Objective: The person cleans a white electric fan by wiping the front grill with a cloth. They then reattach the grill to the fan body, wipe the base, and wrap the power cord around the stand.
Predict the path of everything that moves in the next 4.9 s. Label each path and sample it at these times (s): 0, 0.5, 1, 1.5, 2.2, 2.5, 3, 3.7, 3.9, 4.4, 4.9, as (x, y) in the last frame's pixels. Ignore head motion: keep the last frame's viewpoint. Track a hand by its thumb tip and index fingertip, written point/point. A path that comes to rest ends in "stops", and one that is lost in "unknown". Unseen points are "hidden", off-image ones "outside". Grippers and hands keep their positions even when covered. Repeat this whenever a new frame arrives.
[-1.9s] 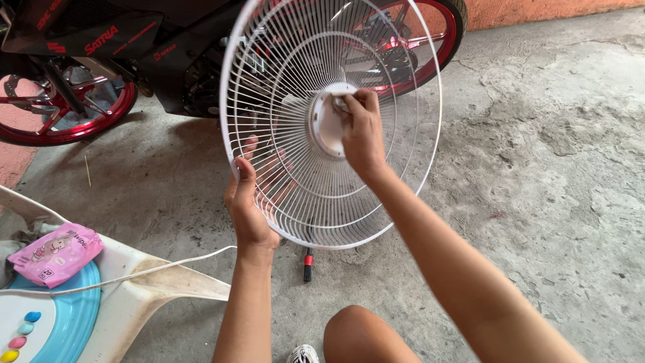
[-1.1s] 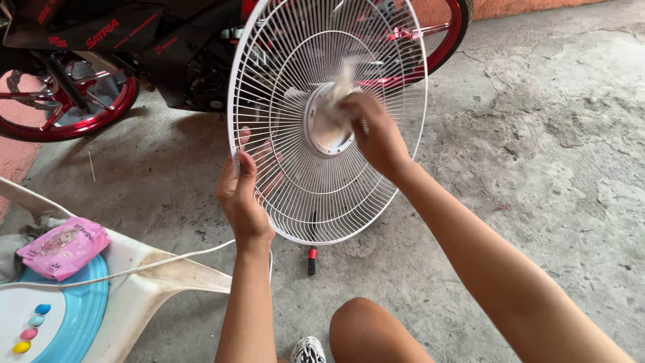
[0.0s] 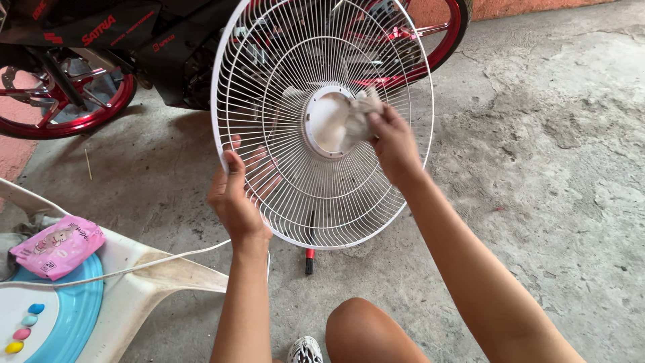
white wire fan grill: (326, 120) (343, 120) (328, 116) (325, 123) (336, 125) (329, 124) (328, 124) (342, 116) (345, 118) (346, 119) (350, 127)
dirty crumpled gray wipe: (358, 115) (345, 101) (319, 122) (362, 123) (334, 148) (346, 150) (313, 177) (271, 196) (306, 131) (305, 131) (280, 139)
left hand: (229, 153)/(241, 139) (243, 154)/(258, 138) (240, 148)/(243, 132) (229, 152)/(240, 141) (264, 151)/(260, 137) (243, 154)/(243, 141) (240, 153)/(242, 140) (235, 158)/(252, 138) (243, 159)/(256, 140) (244, 157)/(255, 138) (257, 155)/(276, 147)
right hand: (373, 115)/(368, 103) (339, 123)/(358, 99) (313, 136)/(328, 111) (365, 115)/(361, 114) (338, 154)/(336, 146) (353, 141)/(336, 135) (320, 187)/(316, 170) (278, 199)/(266, 185) (308, 134)/(306, 123) (300, 136)/(300, 128) (283, 148)/(281, 137)

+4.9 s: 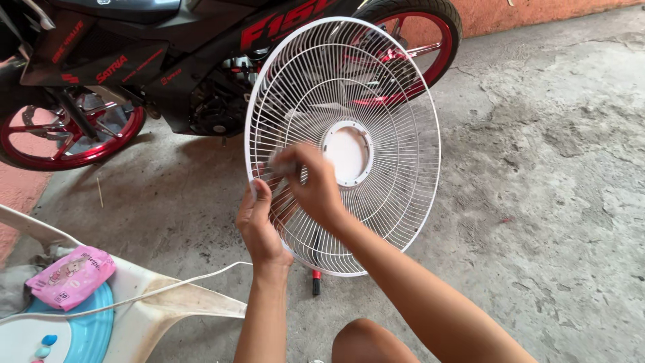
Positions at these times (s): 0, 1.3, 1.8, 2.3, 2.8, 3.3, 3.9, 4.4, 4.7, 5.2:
white wire fan grill: (346, 150) (322, 142) (342, 169) (320, 172) (277, 196) (262, 208) (259, 205) (243, 211) (238, 212) (230, 209)
dirty crumpled gray wipe: (279, 164) (299, 199) (296, 123) (276, 172) (261, 194) (113, 272) (95, 308) stops
pink wet wipes pack: (71, 277) (71, 277) (71, 277) (71, 277) (71, 277) (71, 277) (71, 277) (87, 267) stops
left hand: (258, 180)/(275, 172) (242, 182)/(246, 165) (284, 186)/(278, 172) (266, 186)/(262, 171) (195, 217)/(206, 210) (170, 248)/(187, 230) (182, 247)/(188, 238) (190, 242)/(181, 237) (187, 246)/(169, 240) (156, 251)/(159, 245)
right hand: (283, 172)/(281, 162) (296, 204)/(295, 196) (290, 125)/(289, 116) (265, 181)/(266, 173) (252, 203)/(259, 190) (137, 269)/(128, 251) (84, 269)/(74, 253) (109, 260)/(102, 258) (110, 258)/(106, 257) (93, 247)/(89, 241)

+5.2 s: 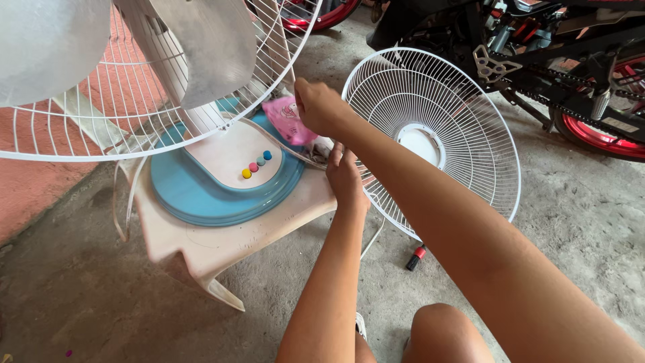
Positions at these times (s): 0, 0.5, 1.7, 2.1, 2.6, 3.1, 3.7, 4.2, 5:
white wire fan grill: (426, 147) (410, 146) (400, 156) (403, 156) (400, 152) (408, 136) (447, 151) (504, 170) (520, 195)
clean white wet wipe: hidden hidden (297, 112) (312, 103) (339, 122) (426, 147) (513, 164) (532, 183) (588, 119)
pink wet wipes pack: (289, 120) (301, 126) (295, 124) (298, 121) (295, 122) stops
left hand: (350, 141)/(342, 137) (353, 143)/(323, 133) (342, 133)/(294, 140) (344, 131)/(298, 138) (342, 138)/(298, 137) (331, 133)/(301, 132) (367, 133)/(357, 127) (430, 137)/(420, 132) (446, 154)/(441, 159)
right hand: (302, 105)/(302, 99) (312, 117)/(305, 119) (309, 94)/(311, 83) (325, 73)/(328, 65) (344, 47)/(341, 35) (391, 120)/(401, 89) (511, 169)/(505, 149) (552, 167)/(542, 183) (576, 141)/(596, 131)

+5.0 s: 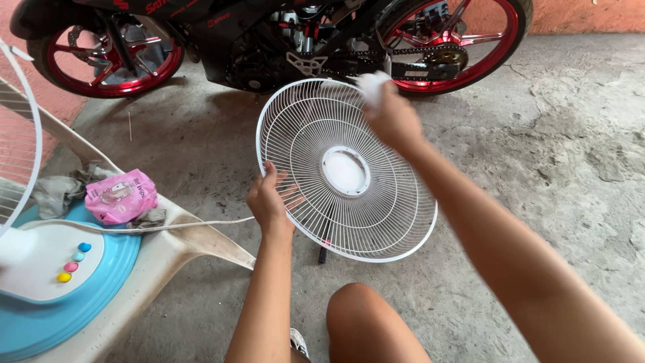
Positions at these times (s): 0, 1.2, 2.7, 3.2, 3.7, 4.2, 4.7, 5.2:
white wire fan grill: (346, 170) (352, 143) (301, 124) (313, 129) (299, 152) (318, 134) (340, 142) (325, 127)
clean white wet wipe: (372, 89) (291, 131) (279, 175) (272, 90) (290, 178) (284, 179) (284, 129) (272, 97)
left hand: (268, 164)/(276, 166) (261, 152)/(269, 141) (208, 152)/(216, 131) (271, 160)/(255, 135) (231, 165)/(240, 166) (232, 159)/(246, 145) (240, 166)/(268, 147) (250, 151)/(254, 121)
right hand: (372, 109)/(384, 95) (265, 157)/(268, 126) (270, 205)/(260, 179) (249, 133)/(268, 100) (296, 198)/(293, 180) (270, 199)/(250, 168) (260, 150)/(255, 117) (267, 108)/(251, 78)

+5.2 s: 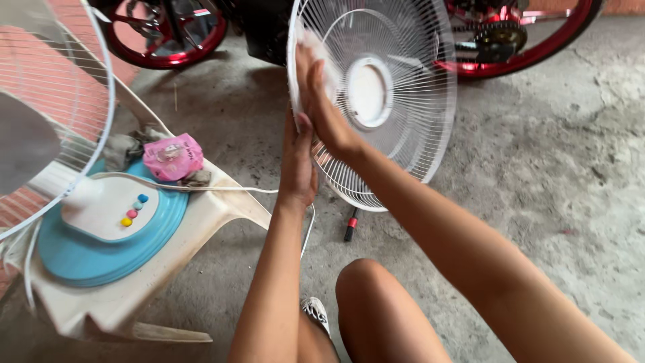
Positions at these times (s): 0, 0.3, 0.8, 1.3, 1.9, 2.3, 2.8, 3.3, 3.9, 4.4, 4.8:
white wire fan grill: (370, 93) (331, 74) (358, 95) (385, 90) (406, 112) (413, 102) (358, 66) (318, 44) (360, 88) (360, 98) (349, 97)
clean white wet wipe: (319, 63) (311, 51) (306, 129) (311, 91) (399, 28) (404, 4) outside (335, 141) (408, 18) (433, 23) (416, 41)
left hand: (298, 113)/(300, 87) (259, 90)/(290, 87) (230, 76)/(253, 71) (255, 101)/(275, 72) (264, 108)/(287, 76) (276, 94)/(294, 68) (187, 65)/(204, 20) (207, 71)/(182, 44) (232, 85)/(239, 55) (230, 84)/(237, 56) (227, 95)/(228, 77)
right hand: (315, 72)/(299, 45) (303, 94)/(305, 51) (273, 140)/(253, 100) (281, 112)/(281, 65) outside outside outside (313, 158)/(306, 122) (378, 13)/outside (391, 45)/outside (405, 94)/(405, 74)

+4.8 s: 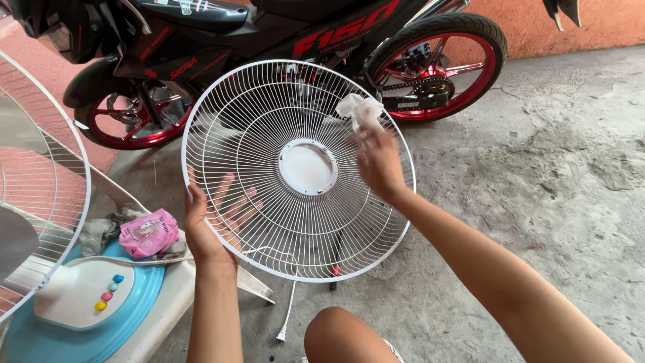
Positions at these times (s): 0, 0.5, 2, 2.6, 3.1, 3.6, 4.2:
white wire fan grill: (303, 168) (329, 185) (258, 135) (306, 145) (292, 147) (305, 145) (307, 159)
clean white wet wipe: (360, 111) (327, 77) (373, 208) (322, 146) (313, 164) (322, 137) (339, 153)
left hand: (188, 185)/(191, 165) (232, 181)/(237, 164) (177, 195)/(147, 183) (219, 189)/(204, 171) (209, 183)/(192, 163) (218, 188)/(204, 167) (218, 192)/(206, 173)
right hand: (359, 154)/(356, 138) (329, 101)/(333, 91) (366, 165)/(361, 178) (295, 161)/(308, 148) (308, 179)/(320, 160) (296, 158)/(299, 135) (350, 137)/(338, 141)

